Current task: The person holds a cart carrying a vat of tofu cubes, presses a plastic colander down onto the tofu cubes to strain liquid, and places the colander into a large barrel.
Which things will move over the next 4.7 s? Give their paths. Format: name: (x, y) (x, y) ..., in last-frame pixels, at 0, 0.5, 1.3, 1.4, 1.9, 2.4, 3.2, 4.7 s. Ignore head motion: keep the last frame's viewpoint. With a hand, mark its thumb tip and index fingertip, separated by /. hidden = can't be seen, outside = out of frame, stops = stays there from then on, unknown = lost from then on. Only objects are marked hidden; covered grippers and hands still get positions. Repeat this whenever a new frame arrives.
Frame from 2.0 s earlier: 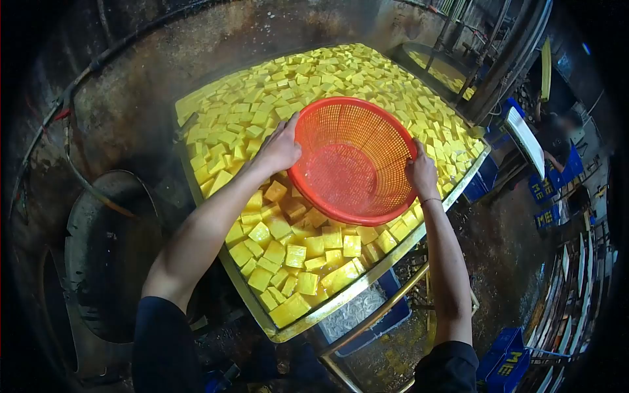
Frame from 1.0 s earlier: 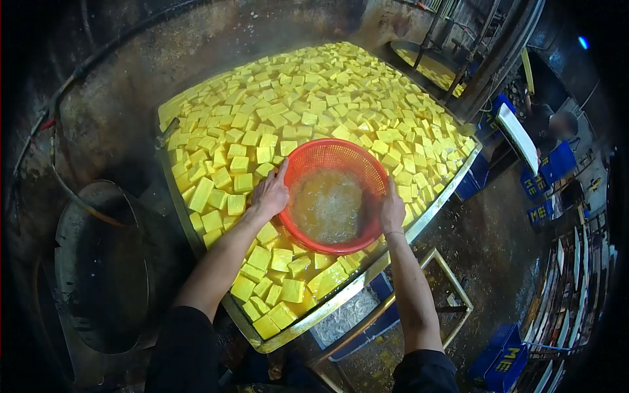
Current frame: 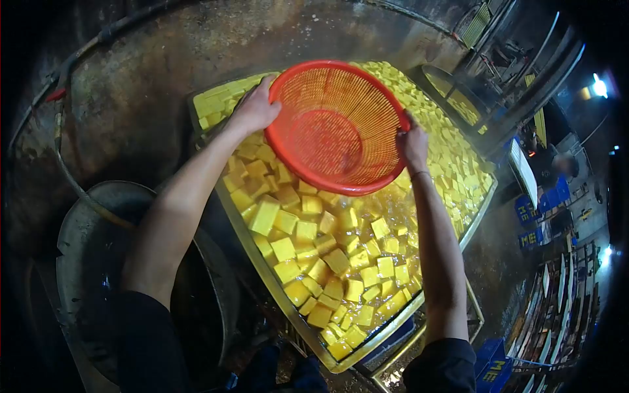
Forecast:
red plastic colander: (336, 128) (296, 154) (300, 161) (305, 152) (361, 131) (349, 231) (336, 242) (452, 225)
left hand: (278, 100)/(272, 73) (244, 136)/(244, 114) (245, 150)/(246, 127) (250, 140)/(249, 115) (298, 101)/(294, 64) (283, 227)/(272, 188) unknown
right hand: (403, 129)/(406, 108) (353, 149)/(357, 129) (354, 153)/(357, 133) (363, 143)/(365, 124) (431, 131)/(433, 108) (407, 211)/(410, 184) (389, 228)/(393, 207) (492, 223)/(495, 202)

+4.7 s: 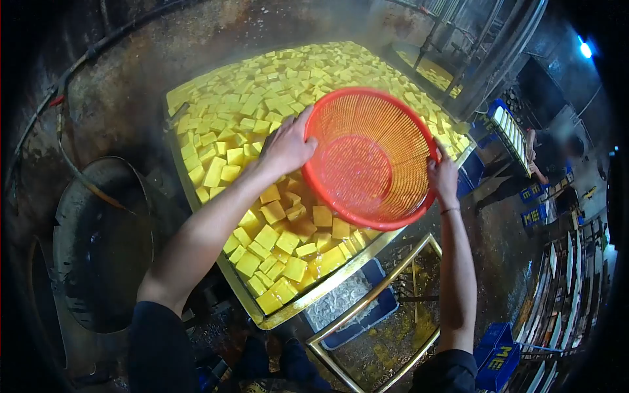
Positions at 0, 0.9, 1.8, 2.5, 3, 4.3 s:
red plastic colander: (370, 158) (349, 194) (363, 128) (221, 87) (225, 104) (193, 75)
left hand: (310, 136)/(305, 104) (297, 182)/(297, 155) (310, 107)/(310, 77) (203, 88)/(203, 70) (206, 106)/(206, 90) (130, 138)/(128, 120)
right hand: (435, 160)/(436, 136) (395, 197)/(401, 176) (435, 142)/(437, 118) (302, 92)/(305, 74) (293, 109)/(296, 95) (284, 99)/(295, 86)

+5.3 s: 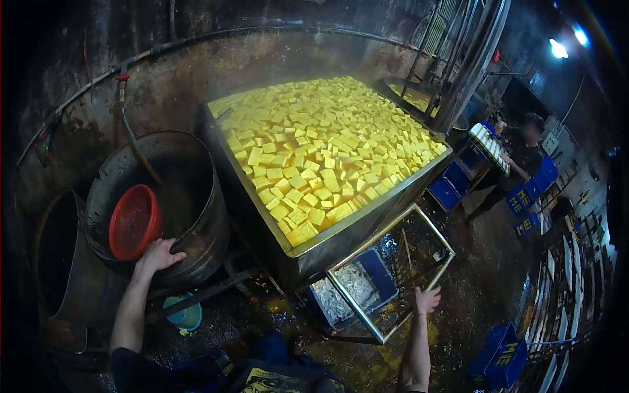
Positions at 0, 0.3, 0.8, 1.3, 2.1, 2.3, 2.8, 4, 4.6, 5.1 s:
left hand: (184, 254)/(178, 240) (187, 242)/(178, 236) (175, 229)/(172, 231) (171, 230)/(169, 231) (174, 233)/(170, 235) stops
right hand: (418, 288)/(442, 285) (413, 294)/(425, 292) stops

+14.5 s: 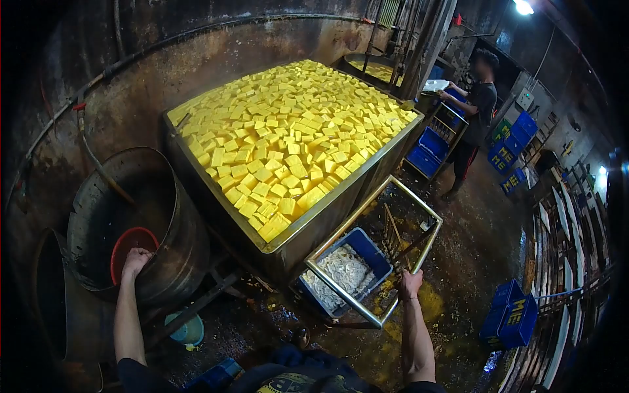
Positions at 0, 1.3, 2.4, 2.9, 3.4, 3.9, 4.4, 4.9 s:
left hand: (151, 252)/(149, 255) (152, 253)/(149, 255) (150, 253)/(148, 254) (150, 252)/(149, 255) (150, 252)/(149, 254) (211, 213)/(215, 203) (307, 193)/(312, 187) (277, 200)/(282, 193)

